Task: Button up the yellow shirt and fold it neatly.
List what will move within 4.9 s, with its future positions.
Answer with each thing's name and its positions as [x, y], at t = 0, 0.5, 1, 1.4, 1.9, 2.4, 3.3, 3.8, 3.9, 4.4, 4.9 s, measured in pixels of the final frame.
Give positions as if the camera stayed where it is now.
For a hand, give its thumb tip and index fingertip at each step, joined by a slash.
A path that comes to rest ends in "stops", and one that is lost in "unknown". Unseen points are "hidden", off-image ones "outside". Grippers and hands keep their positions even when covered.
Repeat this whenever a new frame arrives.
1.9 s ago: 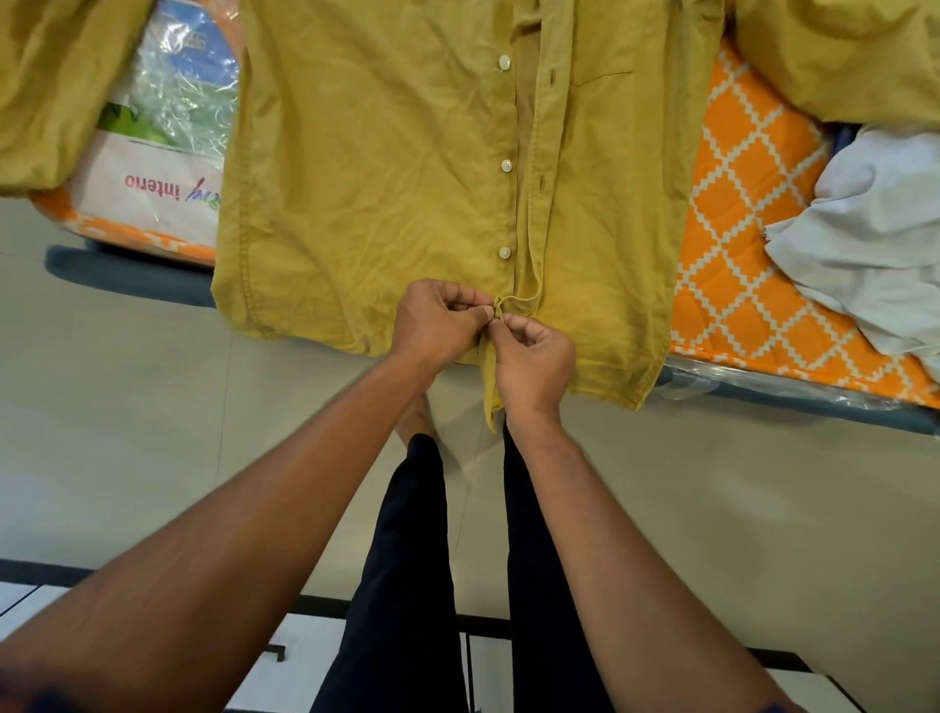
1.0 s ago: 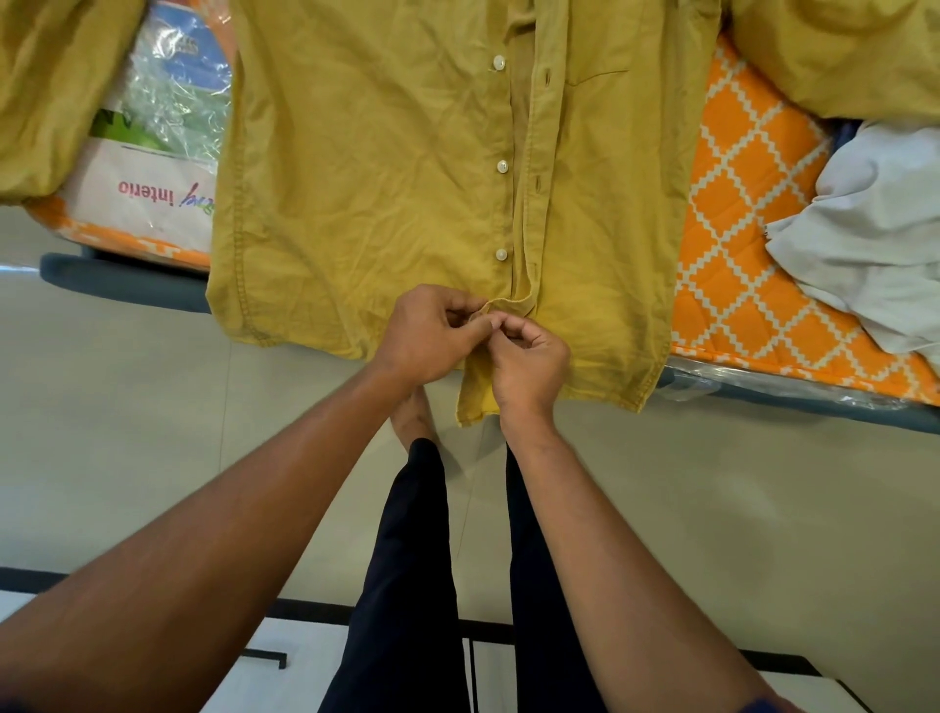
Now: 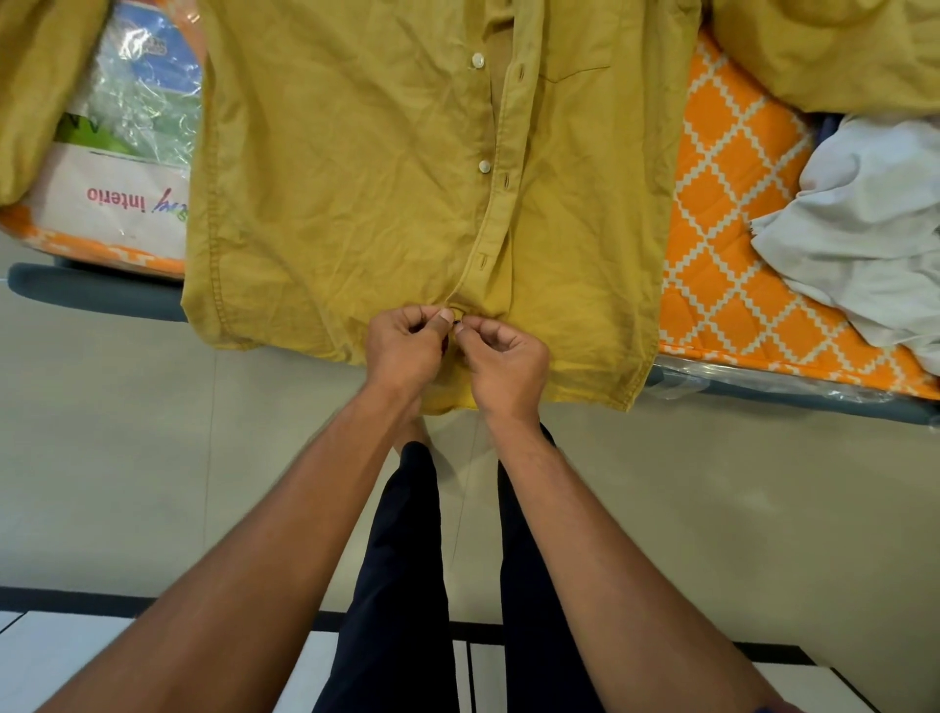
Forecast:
yellow button-up shirt: [448, 88] [449, 90] [448, 90] [448, 90] [447, 93] [438, 81] [444, 119] [437, 127] [436, 130] [448, 132] [454, 132]
left hand: [447, 316]/[457, 324] [448, 314]/[454, 317] [452, 315]/[453, 317] [446, 316]/[448, 316] [445, 312]/[451, 342] [450, 312]/[452, 331] [434, 308]/[435, 314] [434, 315]/[438, 311] [433, 316]/[439, 310] [432, 320]/[436, 313] [437, 328]/[431, 326]
right hand: [458, 328]/[461, 321] [458, 334]/[462, 323] [453, 335]/[457, 324] [456, 339]/[459, 325] [456, 323]/[457, 330] [455, 322]/[419, 276] [444, 318]/[450, 306] [441, 309]/[440, 311] [443, 309]/[440, 313] [441, 316]/[441, 310] [444, 317]/[437, 291]

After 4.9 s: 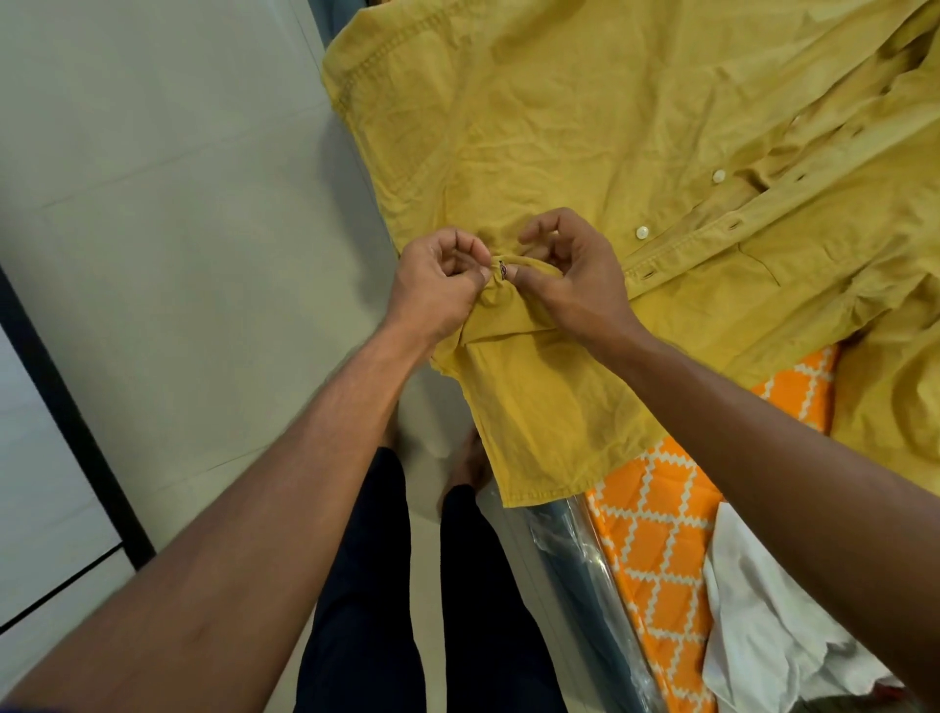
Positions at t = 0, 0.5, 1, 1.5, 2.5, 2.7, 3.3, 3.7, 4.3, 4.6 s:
yellow button-up shirt: [684, 168] [687, 169] [691, 171] [688, 173] [697, 164] stops
left hand: [483, 273]/[487, 262] [506, 264]/[499, 258] [484, 280]/[488, 263] [475, 287]/[497, 284] [565, 279]/[578, 272] [563, 273]/[576, 274] [573, 257]/[575, 250] [565, 261]/[572, 257] [578, 258]/[596, 264] [563, 256]/[582, 271]
right hand: [501, 271]/[523, 249] [511, 278]/[511, 266] [498, 289]/[506, 273] [505, 295]/[508, 288] [587, 268]/[577, 331] [585, 281]/[582, 325] [567, 270]/[573, 272] [567, 271]/[586, 262] [572, 294]/[576, 290] [574, 309]/[583, 310]

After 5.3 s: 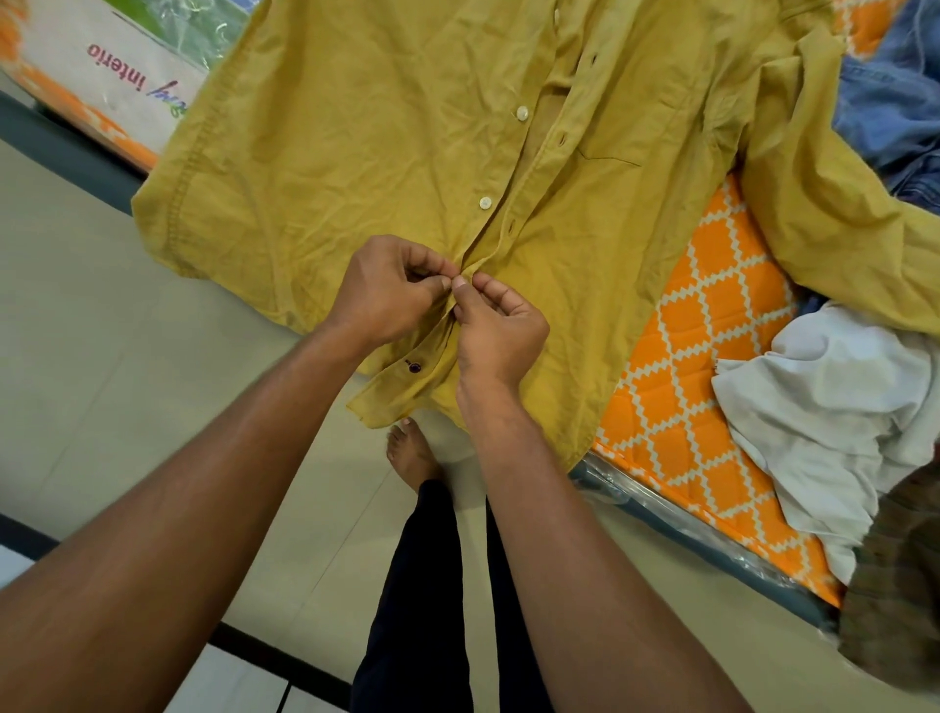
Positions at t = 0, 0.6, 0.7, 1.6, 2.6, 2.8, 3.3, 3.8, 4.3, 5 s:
left hand: [446, 278]/[451, 272] [446, 276]/[453, 267] [443, 274]/[452, 267] [436, 267]/[440, 271] stops
right hand: [458, 284]/[471, 280] [455, 307]/[466, 280] [448, 302]/[462, 283] [452, 293]/[450, 288] [449, 283]/[444, 298] [449, 285]/[444, 291] [443, 287]/[437, 303] [449, 286]/[438, 299] [446, 285]/[440, 292] [453, 289]/[449, 287]

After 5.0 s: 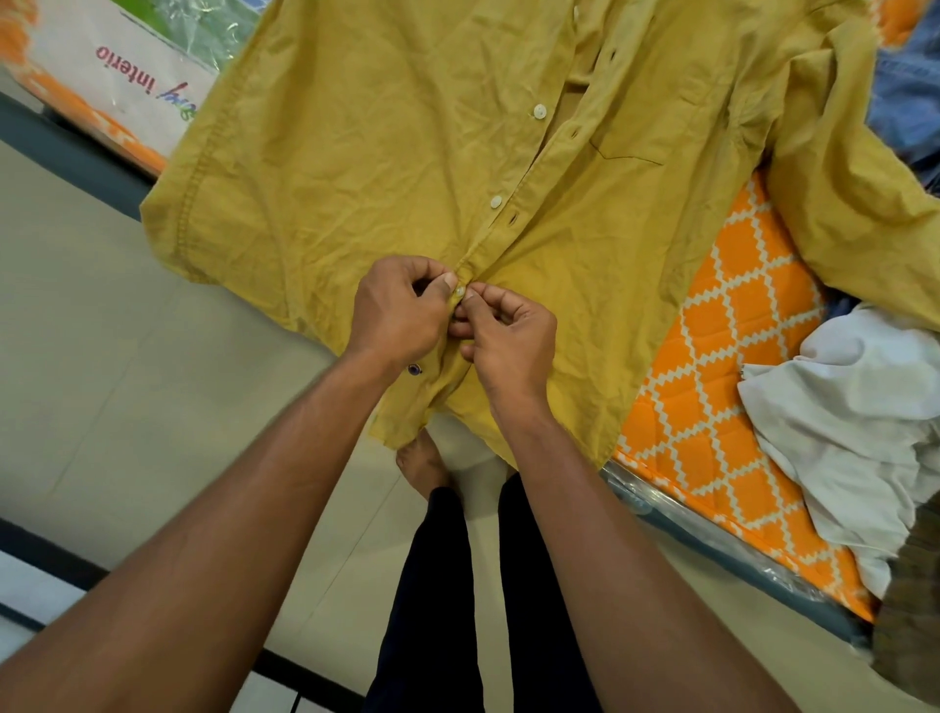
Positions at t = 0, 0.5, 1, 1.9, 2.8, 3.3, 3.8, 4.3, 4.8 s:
left hand: [449, 271]/[456, 285] [450, 269]/[458, 281] [449, 267]/[456, 280] [440, 272]/[448, 281] [462, 277]/[469, 290] [450, 274]/[454, 291] [448, 302]/[434, 302] [485, 213]/[505, 192] [495, 216]/[496, 213]
right hand: [470, 293]/[466, 292] [469, 296]/[469, 290] [471, 293]/[466, 292] [460, 291]/[459, 288] [474, 302]/[476, 301] [464, 297]/[459, 306] [464, 307]/[469, 313] [490, 218]/[517, 213] [529, 225]/[526, 244]

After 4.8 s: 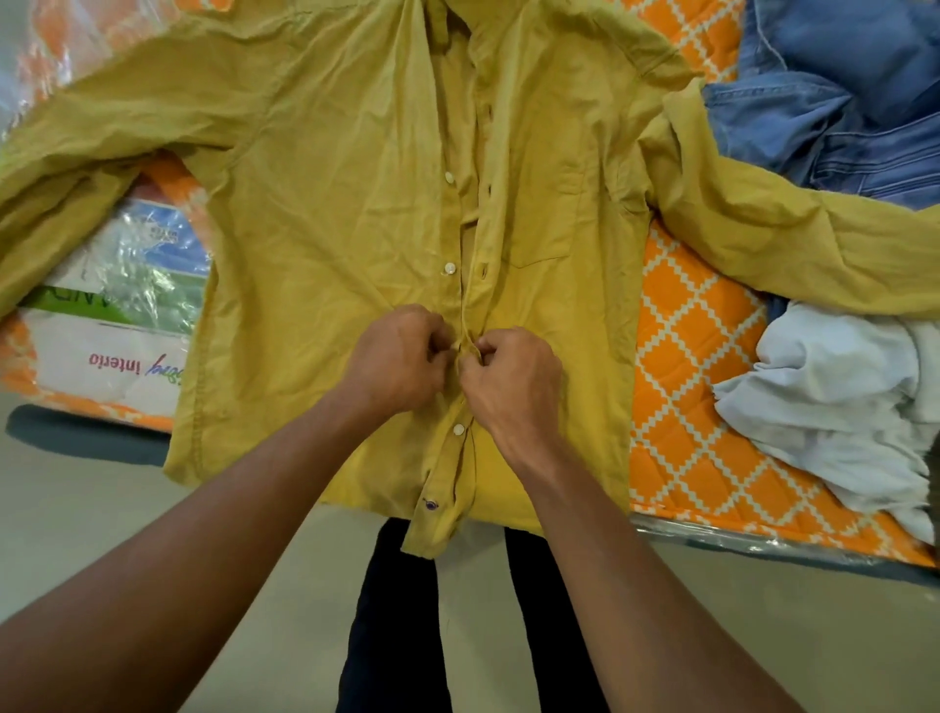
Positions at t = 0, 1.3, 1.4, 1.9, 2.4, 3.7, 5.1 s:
left hand: [446, 351]/[446, 348] [446, 348]/[446, 351] [446, 347]/[443, 352] [442, 339]/[444, 350] [442, 338]/[442, 351] [427, 335]/[433, 350] [418, 342]/[423, 351]
right hand: [476, 354]/[479, 375] [462, 360]/[458, 368] [457, 353]/[453, 365] [453, 348]/[457, 350] [465, 354]/[459, 348] [441, 351]/[437, 355] [440, 352]/[435, 364]

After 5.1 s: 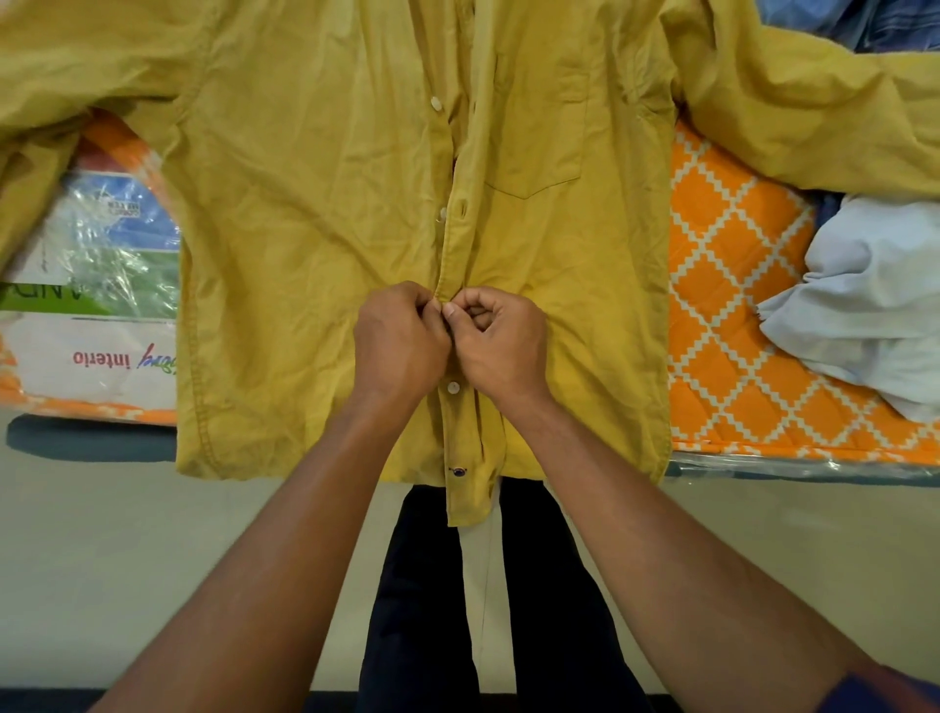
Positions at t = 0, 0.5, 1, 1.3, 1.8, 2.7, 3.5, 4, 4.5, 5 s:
left hand: [426, 296]/[433, 306] [440, 299]/[449, 317] [447, 299]/[446, 307] [444, 301]/[441, 309] [433, 200]/[447, 177] [431, 214]/[429, 217] [442, 200]/[446, 191] stops
right hand: [452, 305]/[448, 319] [453, 304]/[445, 311] [469, 308]/[461, 308] [465, 296]/[470, 317] [458, 202]/[466, 203] [453, 218]/[454, 218] [458, 200]/[463, 206] [453, 198]/[458, 204] [451, 203]/[456, 210] [448, 208]/[456, 210]

